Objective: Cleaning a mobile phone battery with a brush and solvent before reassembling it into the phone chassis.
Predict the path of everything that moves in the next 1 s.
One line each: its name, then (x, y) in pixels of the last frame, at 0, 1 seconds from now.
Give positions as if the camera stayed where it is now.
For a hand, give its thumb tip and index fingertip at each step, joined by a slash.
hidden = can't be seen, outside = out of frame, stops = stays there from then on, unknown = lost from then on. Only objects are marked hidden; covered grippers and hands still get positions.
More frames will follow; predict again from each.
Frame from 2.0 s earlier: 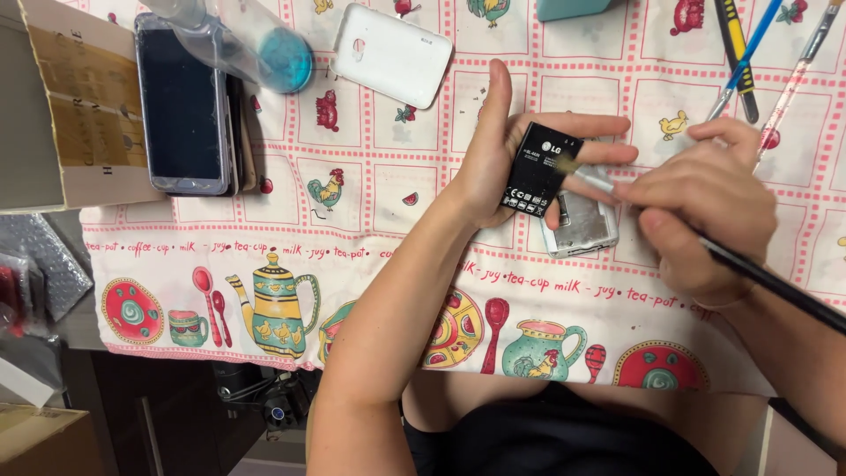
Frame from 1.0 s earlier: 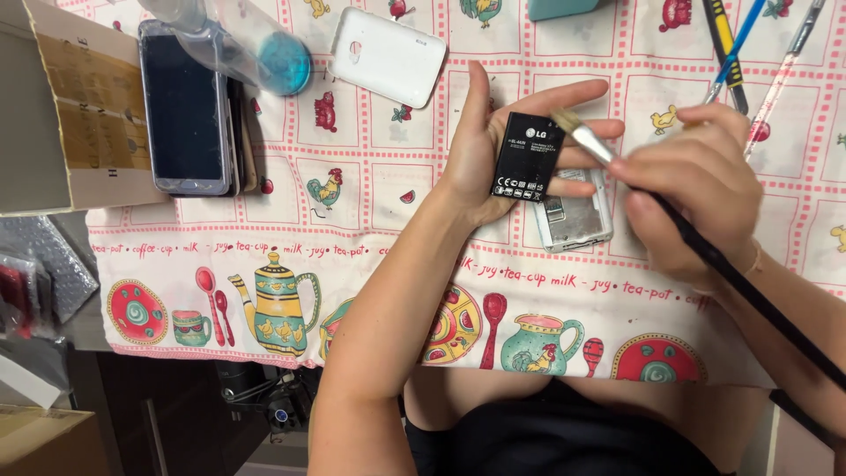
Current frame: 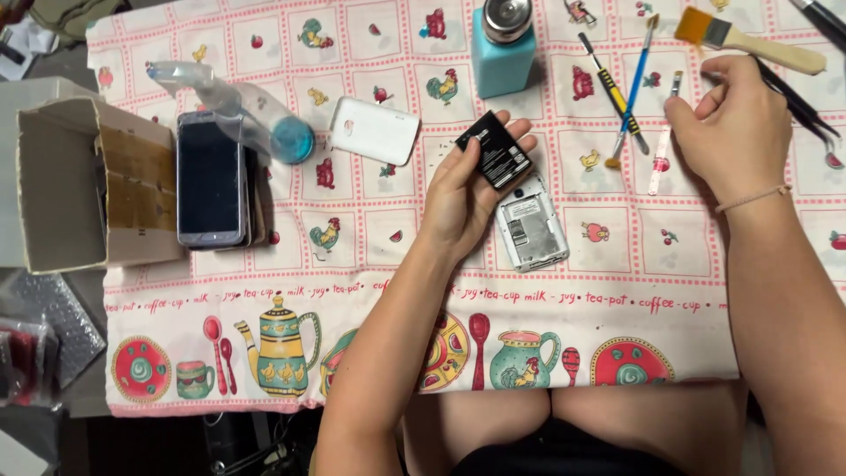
black LG phone battery: (494, 151) (481, 161)
blue double-ended brush: (633, 90) (670, 79)
left hand: (475, 139)/(502, 116) (422, 135)/(495, 108)
right hand: (679, 103)/(708, 74) (661, 110)/(649, 83)

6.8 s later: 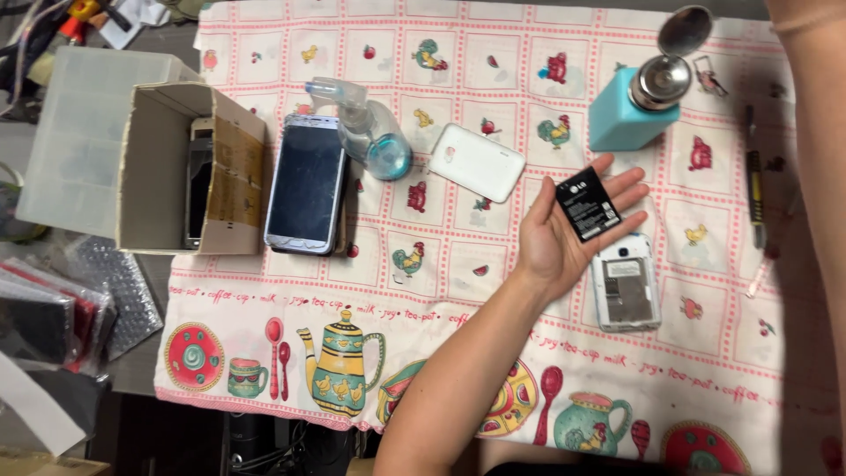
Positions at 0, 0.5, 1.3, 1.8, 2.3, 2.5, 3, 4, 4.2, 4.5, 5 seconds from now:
black LG phone battery: (587, 204) (584, 202) (599, 208) (612, 219) (624, 229) (629, 230) (633, 230) (643, 238) (644, 238) (645, 239) (652, 235)
blue double-ended brush: hidden (739, 38) (767, 253) (768, 291) (795, 297) (793, 312) (773, 313) (821, 294) (813, 295) (803, 277) (785, 202)
left hand: (549, 175)/(612, 158) (545, 170)/(607, 158) (554, 177)/(622, 174) (581, 195)/(637, 171) (597, 210)/(650, 181) (601, 211)/(654, 181) (566, 204)/(658, 183) (565, 206)/(677, 190) (566, 210)/(676, 190) (568, 209)/(676, 191) (586, 200)/(670, 207)

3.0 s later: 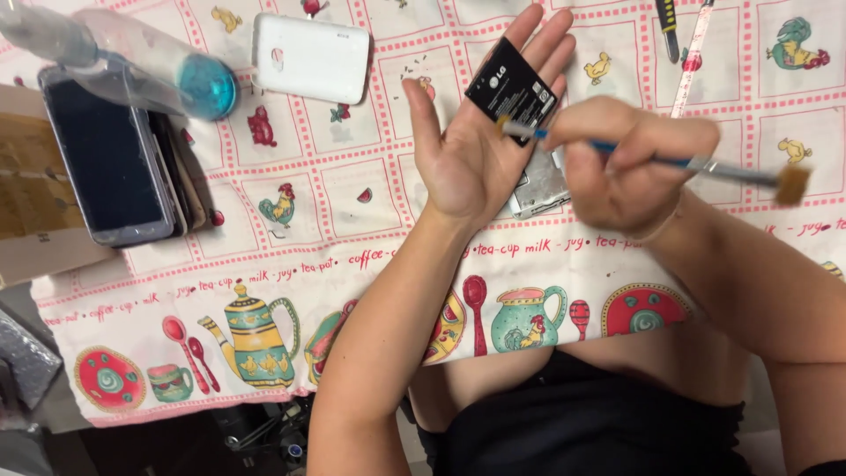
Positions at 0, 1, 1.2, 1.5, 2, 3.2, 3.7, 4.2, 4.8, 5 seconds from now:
black LG phone battery: (510, 90) (528, 96) (528, 96) (529, 97) (522, 90) (499, 80) (500, 82) (488, 82) (450, 98) (454, 97)
long black-handled paintbrush: hidden hidden hidden hidden hidden outside outside outside (711, 107) (679, 167)
blue double-ended brush: (650, 156) (701, 106) (688, 112) (699, 86) outside outside stops
left hand: (405, 82)/(534, 14) (415, 85)/(559, 15) (417, 90)/(557, 16) (418, 89)/(557, 17) (425, 68)/(534, 41) (426, 97)/(500, 4) (426, 91)/(504, 4) (408, 68)/(492, 5) (396, 80)/(464, 2) (379, 79)/outside
right hand: (594, 128)/(648, 140) (624, 91)/(679, 107) (614, 99)/(664, 120) (642, 52)/(673, 57) outside outside outside outside (592, 76)/(567, 78) (549, 129)/(527, 121)

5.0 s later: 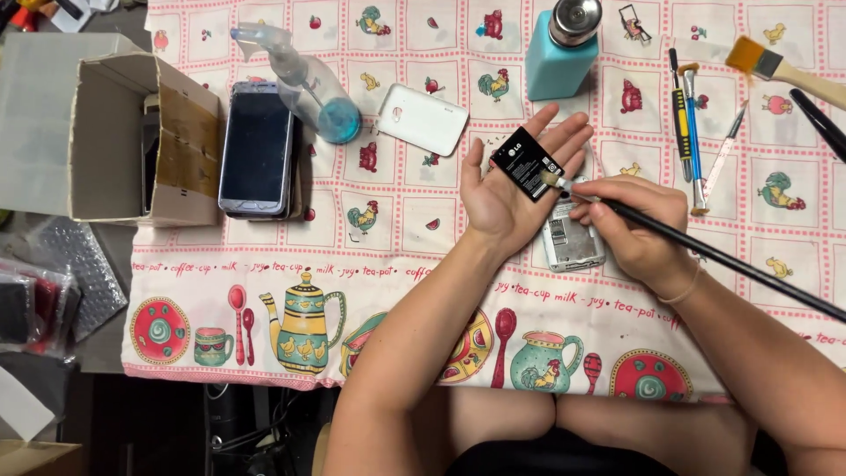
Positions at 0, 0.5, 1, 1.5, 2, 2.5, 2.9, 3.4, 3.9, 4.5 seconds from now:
black LG phone battery: (526, 164) (529, 163) (525, 164) (533, 168) (536, 167) (545, 170) (550, 174) (551, 174) (544, 180) (527, 174)
long black-handled paintbrush: (687, 242) (672, 280) (656, 289) (674, 256) (655, 272) (647, 272) (662, 267) (660, 254) (649, 263) (642, 268)
left hand: (480, 138)/(553, 105) (488, 132)/(563, 113) (483, 133)/(558, 124) (495, 137)/(565, 121) (503, 138)/(573, 121) (520, 141)/(567, 110) (510, 131)/(572, 114) (494, 127)/(581, 117) (476, 132)/(575, 109) (448, 145)/(547, 114)
right hand: (595, 196)/(579, 188) (577, 197)/(562, 194) (561, 219)/(544, 206) (592, 197)/(587, 181) (577, 208)/(572, 201) (576, 206)/(575, 201) (586, 210)/(583, 203) (595, 198)/(598, 193) (582, 209)/(584, 204) (568, 216)/(563, 211)

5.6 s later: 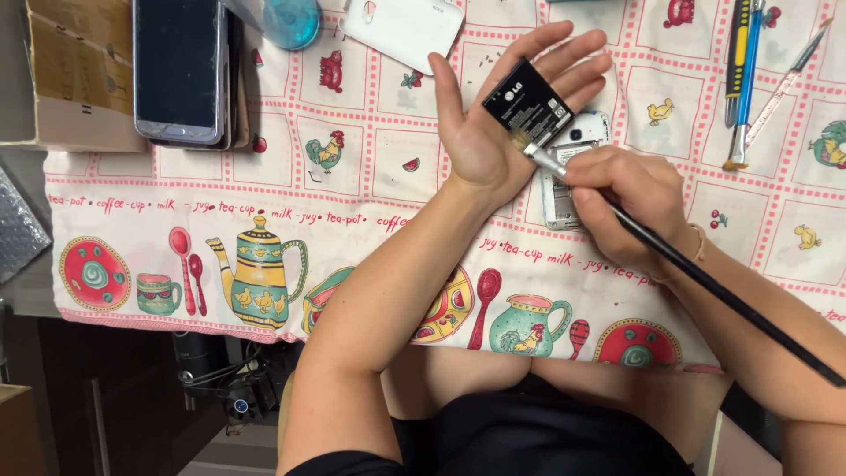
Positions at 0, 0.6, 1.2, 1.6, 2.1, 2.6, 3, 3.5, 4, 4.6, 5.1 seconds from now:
black LG phone battery: (526, 104) (520, 99) (512, 100) (512, 98) (511, 99) (511, 98) (513, 99) (515, 100) (525, 104) (536, 108) (538, 104)
long black-handled paintbrush: (674, 255) (698, 236) (695, 212) (673, 250) (660, 252) (672, 247) (670, 246) (669, 236) (653, 228) (657, 225) (640, 233)
left hand: (432, 58)/(566, 28) (467, 45)/(552, 20) (414, 58)/(542, 12) (413, 58)/(537, 29) (416, 57)/(534, 30) (409, 55)/(534, 15) (417, 55)/(538, 18) (421, 57)/(547, 24) (442, 50)/(565, 29) (488, 41)/(588, 37) (457, 39)/(594, 29)
right hand: (593, 177)/(581, 171) (622, 156)/(618, 152) (618, 150)/(614, 147) (589, 176)/(580, 172) (569, 184)/(566, 182) (597, 176)/(580, 159) (584, 180)/(568, 166) (588, 172)/(573, 155) (586, 168)/(574, 144) (588, 174)/(580, 137) (579, 175)/(571, 139)

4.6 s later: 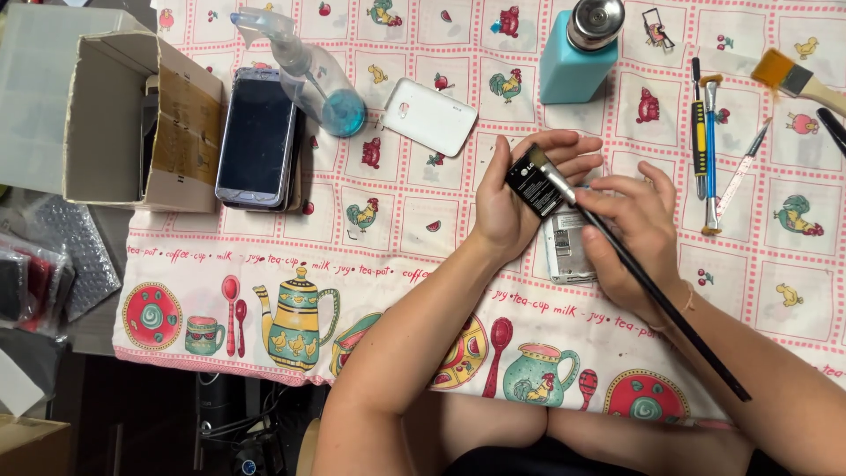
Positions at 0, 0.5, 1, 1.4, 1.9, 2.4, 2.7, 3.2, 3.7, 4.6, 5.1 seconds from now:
long black-handled paintbrush: (641, 276) (628, 284) (621, 289) (633, 268) (628, 276) (639, 286) (646, 280) (647, 283) (661, 293) (679, 296) (673, 267)
left hand: (497, 133)/(575, 132) (473, 131)/(579, 126) (475, 131)/(579, 125) (461, 133)/(575, 120) (458, 135)/(575, 121) (458, 140)/(564, 119) (458, 138)/(562, 119) (455, 135)/(558, 116) (473, 127)/(557, 117) (445, 142)/(543, 119) (454, 138)/(526, 131)
right hand: (581, 234)/(572, 205) (573, 235)/(565, 206) (566, 236)/(557, 213) (579, 224)/(570, 196) (573, 229)/(565, 202) (581, 231)/(571, 211) (584, 231)/(574, 212) (584, 231)/(572, 216) (590, 233)/(576, 221) (603, 239)/(584, 230) (617, 234)/(599, 226)

